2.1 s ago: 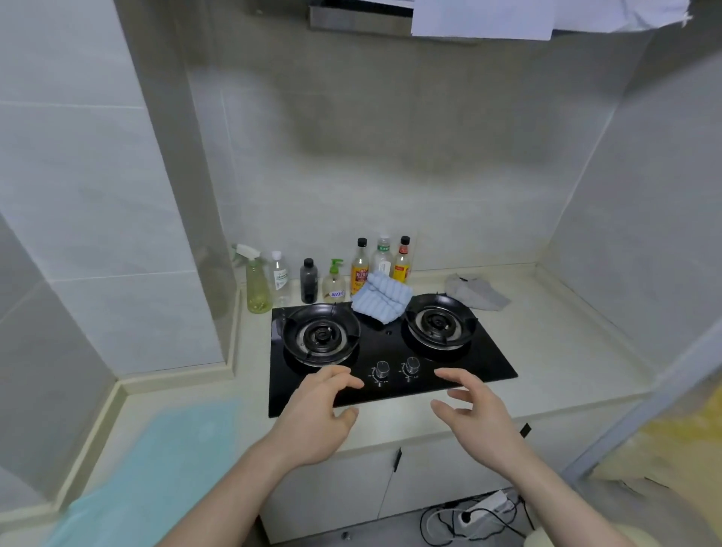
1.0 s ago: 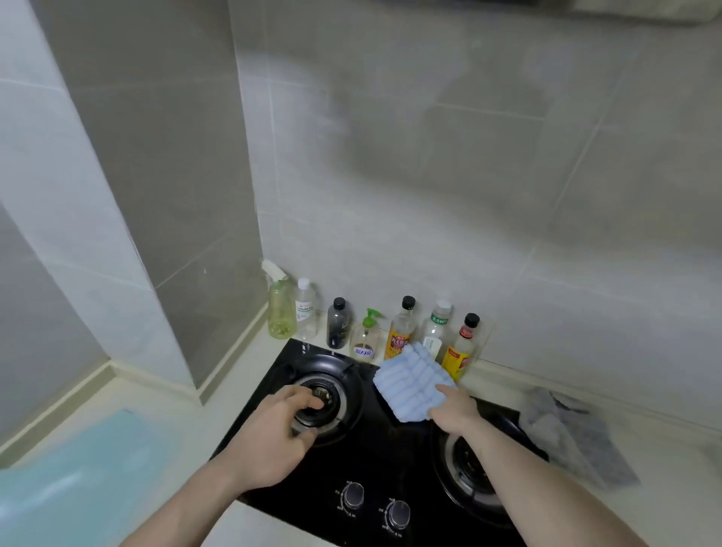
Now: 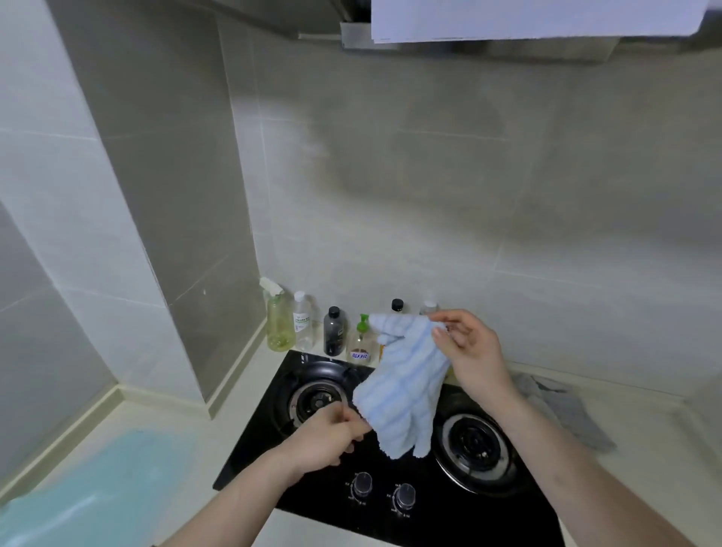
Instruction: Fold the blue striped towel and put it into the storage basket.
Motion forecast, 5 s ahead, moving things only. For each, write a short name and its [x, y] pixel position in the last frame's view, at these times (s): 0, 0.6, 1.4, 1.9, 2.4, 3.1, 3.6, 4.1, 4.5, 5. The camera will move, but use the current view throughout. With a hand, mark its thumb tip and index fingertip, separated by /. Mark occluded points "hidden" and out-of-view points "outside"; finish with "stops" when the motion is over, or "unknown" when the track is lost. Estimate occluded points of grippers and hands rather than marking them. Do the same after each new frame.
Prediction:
blue striped towel: [403, 383] [363, 494] [302, 537] outside outside [386, 431] [457, 383] outside outside outside
left hand: [375, 423]/[366, 422] [324, 474]/[331, 480] [228, 460]/[224, 478] [275, 442]/[270, 456] [311, 489]/[286, 461] [323, 229]/[321, 243] [324, 194]/[339, 212] outside outside outside
right hand: [433, 331]/[431, 322] [446, 469]/[446, 454] [392, 524]/[395, 539] outside/[384, 533] [343, 528]/outside [555, 304]/[555, 307] [709, 290]/[674, 272] outside outside outside

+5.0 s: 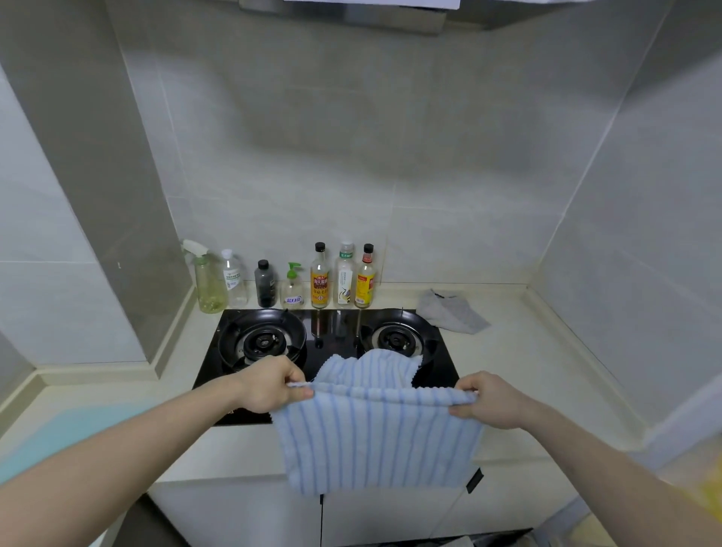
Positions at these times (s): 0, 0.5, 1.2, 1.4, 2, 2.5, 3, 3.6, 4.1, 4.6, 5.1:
blue striped towel: [376, 426] [373, 403] [367, 395] [366, 400] [368, 403] [363, 399] [366, 399] [366, 395] [368, 394] [369, 388] [368, 384]
left hand: [313, 391]/[281, 395] [319, 349]/[316, 354] [321, 342]/[320, 348] [318, 349]/[318, 350] [333, 363]/[340, 346] [335, 350]/[332, 351] [333, 341]/[338, 341] stops
right hand: [452, 412]/[467, 410] [436, 365]/[442, 367] [430, 350]/[428, 348] [430, 351]/[425, 348] [406, 353]/[397, 348] [399, 361]/[394, 357] [405, 356]/[388, 348] [404, 348]/[396, 345] [399, 352]/[388, 349] [395, 343]/[393, 345] [380, 351]/[370, 344]

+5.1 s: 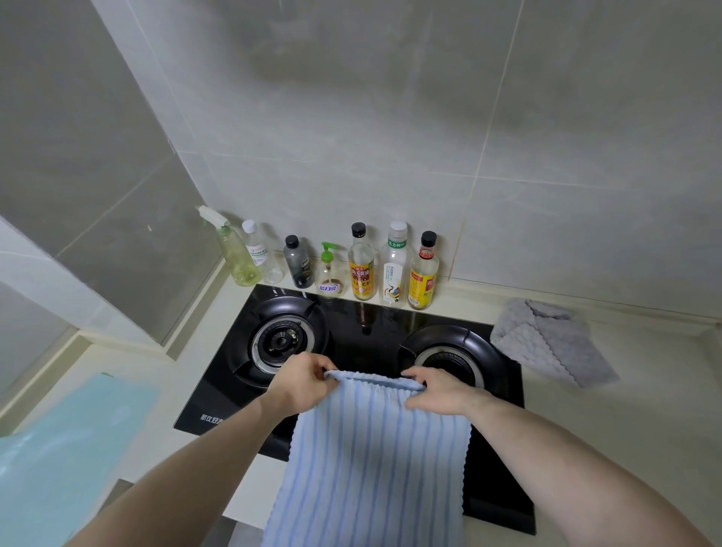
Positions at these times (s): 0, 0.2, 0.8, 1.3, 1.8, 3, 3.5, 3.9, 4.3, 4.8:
blue striped towel: [372, 460] [372, 459] [381, 468] [365, 507] [368, 502] [398, 507] [388, 522] [377, 502] [388, 510] [386, 518]
left hand: [331, 380]/[334, 388] [330, 377]/[333, 384] [330, 372]/[328, 376] [292, 457]/[308, 455] [284, 540]/[299, 524] [331, 523]/[354, 476] [331, 525]/[353, 493] [318, 490]/[332, 463] [372, 465]/[350, 453] [367, 485]/[362, 474]
right hand: [407, 406]/[401, 383] [419, 412]/[439, 397] [446, 388]/[449, 389] [467, 508]/[442, 494] outside [470, 508]/[476, 512] [424, 513]/[427, 498] [359, 512]/[353, 492] [416, 479]/[435, 462] [422, 494]/[425, 485]

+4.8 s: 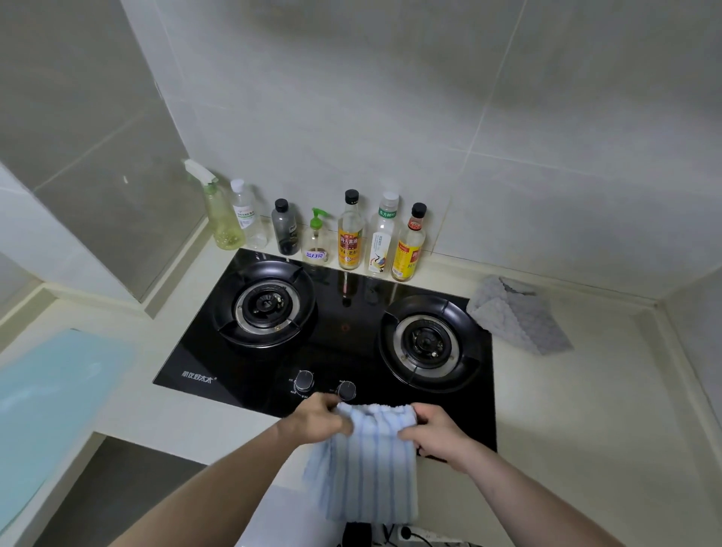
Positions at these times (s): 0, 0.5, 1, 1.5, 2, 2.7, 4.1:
blue striped towel: [370, 460] [385, 439] [385, 442] [381, 449] [383, 458] [208, 467] hidden
left hand: [353, 431]/[348, 422] [361, 413]/[362, 406] [362, 455]/[373, 442] [362, 444]/[345, 420] [354, 471]/[346, 453] outside unknown
right hand: [403, 439]/[405, 433] [419, 424]/[415, 413] [426, 460]/[422, 453] [409, 457]/[422, 465] [407, 466]/[413, 439] [145, 540]/[161, 502] unknown

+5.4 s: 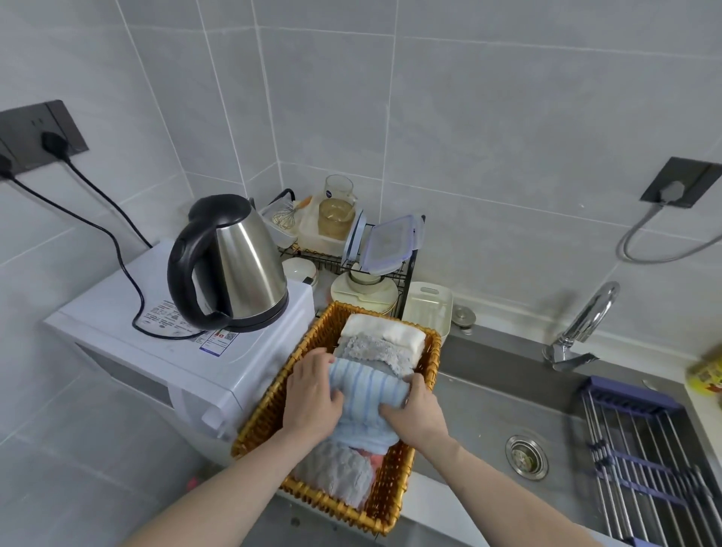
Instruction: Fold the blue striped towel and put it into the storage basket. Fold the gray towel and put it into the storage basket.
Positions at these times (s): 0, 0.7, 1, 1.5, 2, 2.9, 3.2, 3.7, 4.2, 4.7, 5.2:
blue striped towel: [364, 404] [366, 411] [366, 408] [361, 389] [361, 389] hidden hidden hidden hidden hidden hidden
left hand: [339, 392]/[334, 367] [354, 391]/[364, 378] [349, 388]/[359, 373] [417, 464]/[437, 452] outside unknown
right hand: [384, 407]/[401, 385] [390, 401]/[393, 378] [383, 406]/[389, 377] [478, 536]/[500, 492] unknown

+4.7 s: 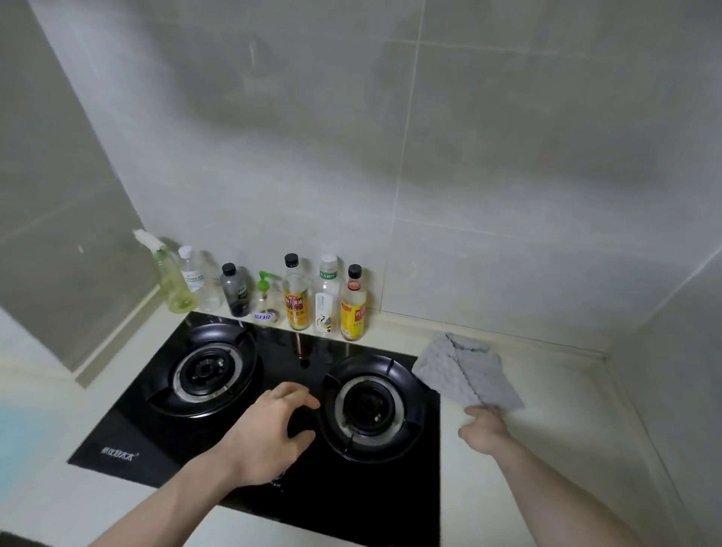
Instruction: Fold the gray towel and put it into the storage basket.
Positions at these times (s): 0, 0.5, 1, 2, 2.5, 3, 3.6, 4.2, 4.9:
gray towel: [465, 373] [459, 364] [459, 425] [281, 499] [320, 458] outside outside outside outside
left hand: [312, 433]/[319, 402] [338, 428]/[345, 399] [411, 374]/[429, 334] [304, 452]/[279, 444] [267, 427]/[276, 389] outside outside outside/[276, 528] outside
right hand: [463, 432]/[469, 412] [470, 391]/[468, 391] [475, 348]/[480, 342] [306, 529]/[313, 505] [391, 455]/[385, 458] outside outside [406, 540]/[397, 522] outside

